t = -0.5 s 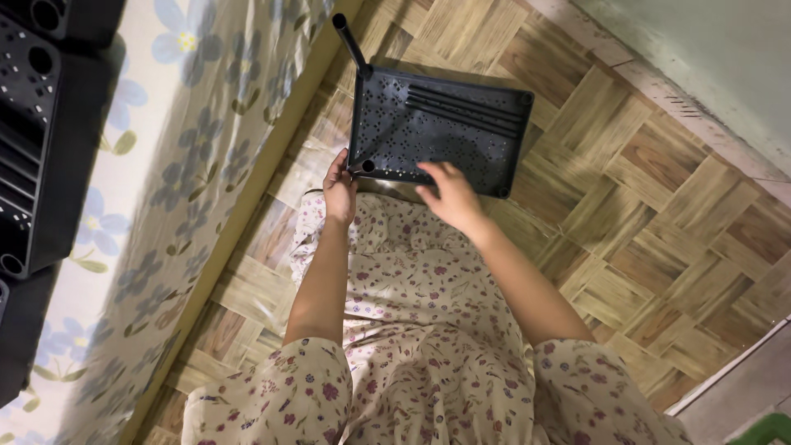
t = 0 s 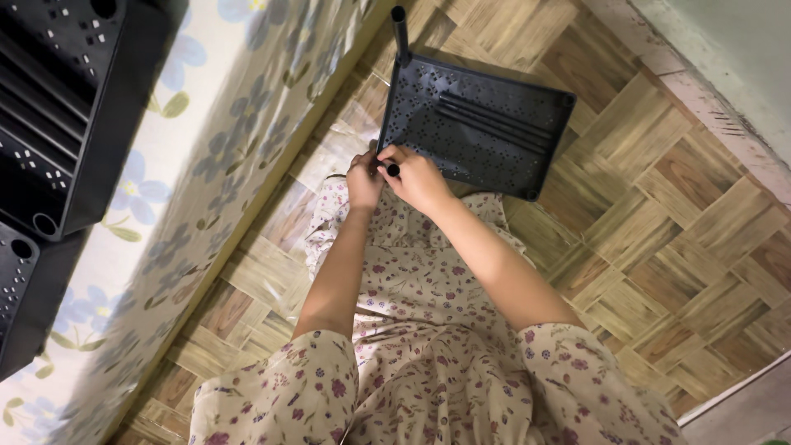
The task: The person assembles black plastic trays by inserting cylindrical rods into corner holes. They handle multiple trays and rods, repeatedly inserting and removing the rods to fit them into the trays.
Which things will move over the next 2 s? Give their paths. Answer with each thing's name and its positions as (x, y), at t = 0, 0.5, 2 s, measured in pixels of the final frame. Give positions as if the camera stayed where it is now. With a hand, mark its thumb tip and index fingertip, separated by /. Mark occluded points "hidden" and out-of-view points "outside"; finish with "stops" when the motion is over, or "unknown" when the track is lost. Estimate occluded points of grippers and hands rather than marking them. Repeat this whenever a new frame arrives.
black perforated plastic tray: (476, 126) (478, 123) (461, 104)
black cylindrical rod: (389, 167) (372, 173) (353, 143)
black cylindrical rod: (492, 127) (492, 127) (622, 81)
left hand: (379, 168)/(374, 147) (378, 162)/(377, 147) (471, 137)/(474, 115)
right hand: (380, 168)/(383, 157) (383, 174)/(374, 161) (560, 108)/(572, 92)

